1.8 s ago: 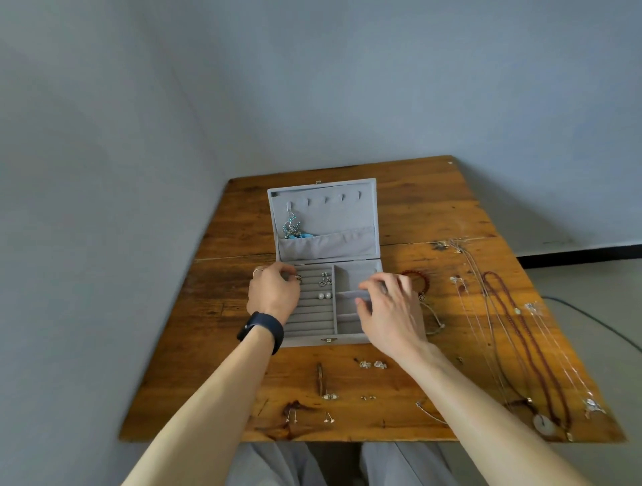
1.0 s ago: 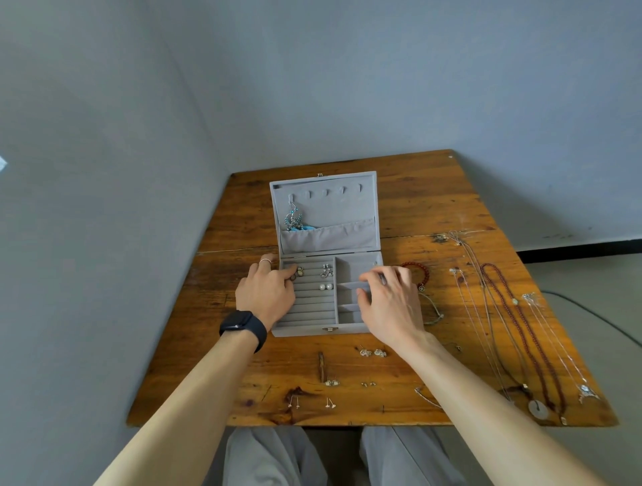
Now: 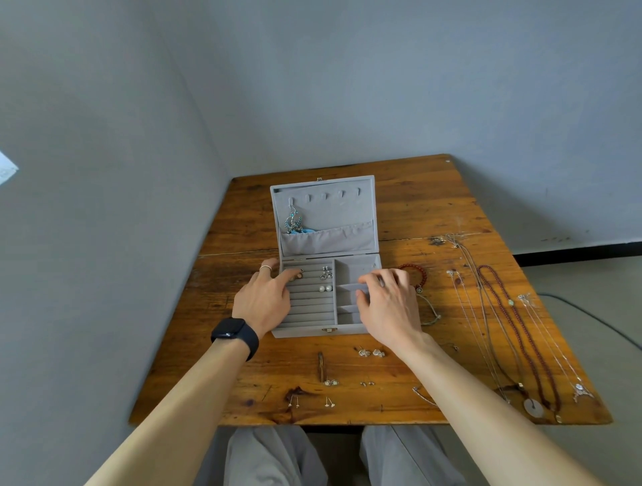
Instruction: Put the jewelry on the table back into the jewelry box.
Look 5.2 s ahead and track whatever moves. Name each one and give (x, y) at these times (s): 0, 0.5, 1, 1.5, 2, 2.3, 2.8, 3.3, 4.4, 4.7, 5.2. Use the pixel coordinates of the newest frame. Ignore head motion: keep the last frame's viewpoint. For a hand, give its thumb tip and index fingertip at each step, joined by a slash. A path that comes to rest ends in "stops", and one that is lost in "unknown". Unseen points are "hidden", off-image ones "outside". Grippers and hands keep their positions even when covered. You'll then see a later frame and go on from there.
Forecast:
gold pearl cluster earring: (362, 353) (362, 353) (362, 353) (362, 353) (362, 353) (362, 353) (315, 331) (268, 309) (304, 290) (304, 294) (306, 289)
gold pearl cluster earring: (378, 353) (378, 353) (378, 353) (378, 353) (378, 353) (378, 353) (378, 350) (329, 317) (310, 296) (310, 293) (312, 288)
left hand: (282, 285)/(296, 268) (282, 288)/(298, 270) (286, 286)/(296, 263) (282, 288)/(294, 260) (332, 331)/(332, 312) (365, 347)/(359, 325) (348, 337)/(350, 331) (267, 308)/(269, 304) (302, 283)/(301, 280) stops
right hand: (359, 292)/(363, 282) (360, 293)/(363, 282) (360, 292)/(361, 281) (361, 291)/(360, 276) (384, 352)/(383, 330) (383, 359)/(382, 335) (379, 355)/(378, 346) (331, 321)/(326, 309) (308, 286)/(303, 287) (309, 284)/(303, 283) (306, 278)/(307, 275)

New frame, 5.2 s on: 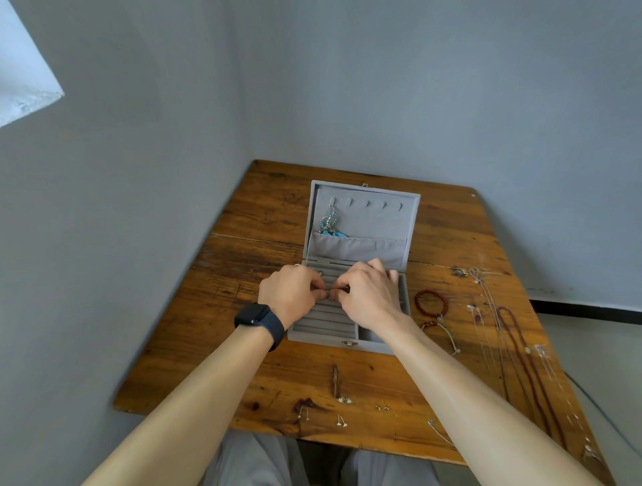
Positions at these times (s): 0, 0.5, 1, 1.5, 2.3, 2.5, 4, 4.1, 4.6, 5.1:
pearl stud earring: (341, 400) (341, 400) (341, 400) (341, 400) (312, 332) (300, 299) (304, 292) stops
pearl stud earring: (349, 401) (349, 401) (349, 401) (349, 401) (360, 351) (363, 338) (347, 307) (335, 299) (312, 295) (308, 293)
left hand: (326, 287)/(324, 284) (325, 288)/(326, 281) (312, 321)/(319, 303) (339, 391)/(342, 373) (305, 334)/(313, 326) (297, 308)/(304, 300) (294, 310)/(299, 290) (292, 312)/(299, 292) (291, 314)/(296, 292) (292, 313)/(295, 285)
right hand: (331, 284)/(331, 280) (334, 288)/(332, 282) (360, 336)/(357, 318) (360, 408)/(360, 392) (367, 358)/(364, 355) (368, 340)/(366, 337) (350, 310)/(347, 309) (339, 299)/(336, 297) (311, 289)/(310, 288) (310, 287)/(310, 284)

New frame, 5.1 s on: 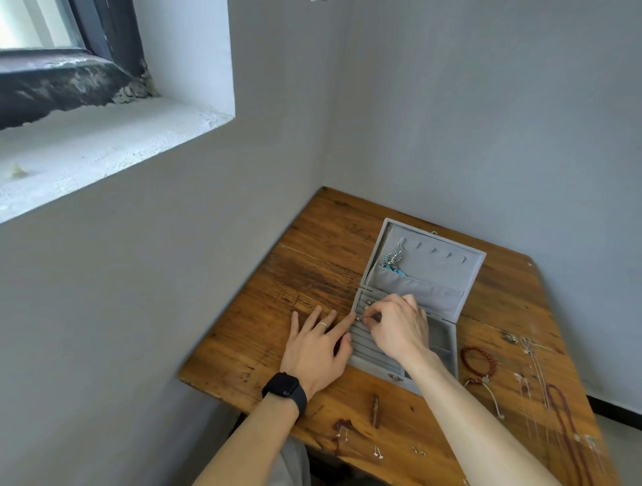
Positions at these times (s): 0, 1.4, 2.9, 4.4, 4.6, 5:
thin silver drop earring: (339, 433) (339, 433) (297, 357) (351, 337) stops
thin silver drop earring: (346, 435) (346, 435) (360, 334) hidden hidden hidden
left hand: (346, 334)/(351, 309) (333, 432)/(340, 413) (292, 352)/(299, 355) (357, 333)/(355, 335) stops
right hand: (365, 314)/(364, 312) (373, 474)/(376, 461) (362, 332)/(357, 332) (410, 379)/(408, 373) stops

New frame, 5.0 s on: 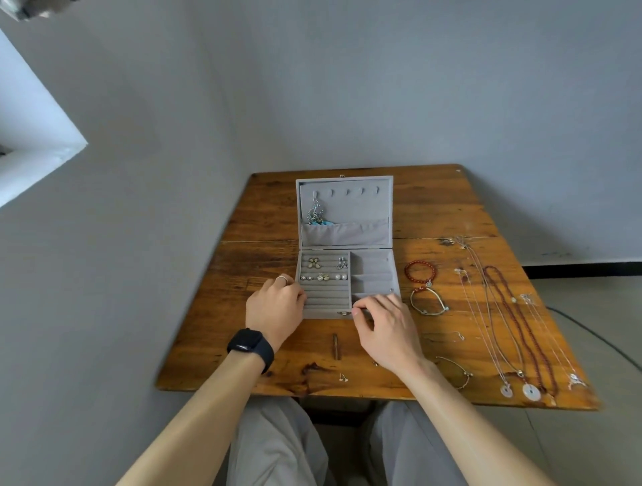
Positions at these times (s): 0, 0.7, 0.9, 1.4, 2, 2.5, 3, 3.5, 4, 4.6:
tiny silver stud earring: (376, 363) (376, 363) (376, 363) (376, 363) (362, 347) (283, 330) hidden hidden hidden (334, 290)
tiny silver stud earring: (383, 363) (383, 363) (383, 363) (383, 363) (380, 358) (363, 336) (341, 295) (341, 294) (340, 298) hidden
left hand: (302, 291)/(300, 292) (294, 306)/(303, 287) (293, 313)/(302, 293) (352, 360)/(354, 340) (359, 341)/(358, 337) (280, 330)/(281, 330) (279, 331)/(282, 332) (280, 333)/(281, 332) (283, 334)/(283, 333) (333, 288)/(332, 288)
right hand: (355, 310)/(355, 307) (360, 311)/(356, 302) (376, 319)/(370, 307) (397, 383)/(396, 366) (386, 368)/(386, 357) (370, 338)/(367, 336) (343, 292)/(341, 293) (344, 294)/(342, 294) (365, 324)/(357, 315) (367, 358)/(366, 346)

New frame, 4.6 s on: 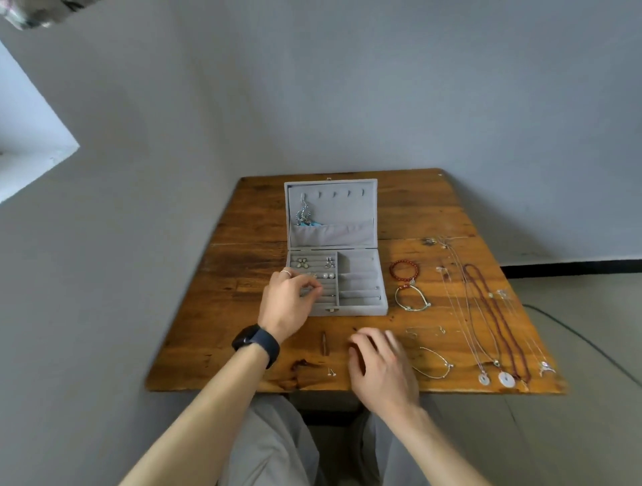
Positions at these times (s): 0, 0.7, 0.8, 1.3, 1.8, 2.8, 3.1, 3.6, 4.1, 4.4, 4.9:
red bead bracelet: (404, 271) (404, 271) (404, 271) (404, 271) (404, 271) (404, 271) (404, 271) (404, 271) (409, 268) (409, 261) (358, 252)
left hand: (320, 286)/(319, 287) (329, 290)/(329, 291) (329, 290)/(328, 292) (325, 292)/(326, 291) (316, 305)/(323, 294) (311, 318)/(318, 297) (319, 309)/(326, 285) (377, 271)/(385, 253) (397, 266)/(398, 266) (403, 251)/(402, 250) (347, 242)/(348, 241)
right hand: (353, 354)/(352, 342) (354, 353)/(352, 343) (354, 353)/(352, 343) (354, 352)/(351, 342) (353, 351)/(350, 342) (351, 353)/(347, 341) (349, 356)/(344, 344) (417, 297)/(417, 282) (409, 304)/(405, 301) (415, 306)/(411, 303) (413, 302)/(410, 295)

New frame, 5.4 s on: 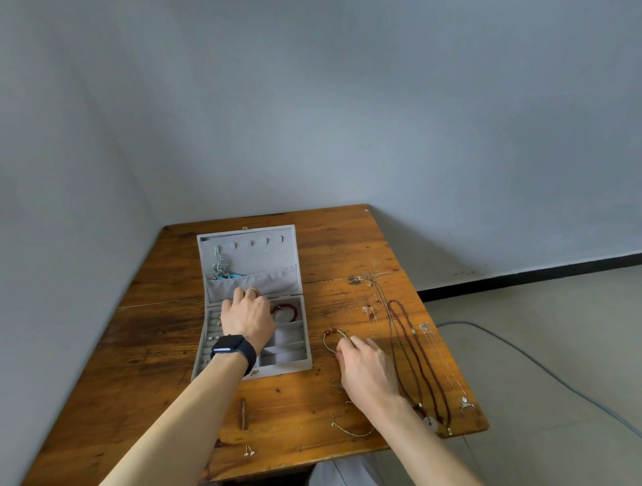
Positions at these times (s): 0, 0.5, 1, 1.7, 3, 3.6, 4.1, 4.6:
silver bangle with red knot: (336, 342) (331, 333) (281, 298) (280, 315) (275, 323) stops
left hand: (268, 308)/(263, 307) (219, 350)/(197, 323) (210, 357)/(195, 334) (210, 358)/(194, 333) (201, 365)/(194, 341) (301, 396)/(293, 353) (303, 396)/(294, 356) (211, 374)/(203, 340)
right hand: (339, 352)/(336, 342) (339, 336)/(338, 337) (288, 283)/(286, 289) (294, 305)/(297, 302) (319, 338)/(307, 322) (369, 428)/(363, 405) (365, 460)/(360, 444) (348, 414)/(346, 414)

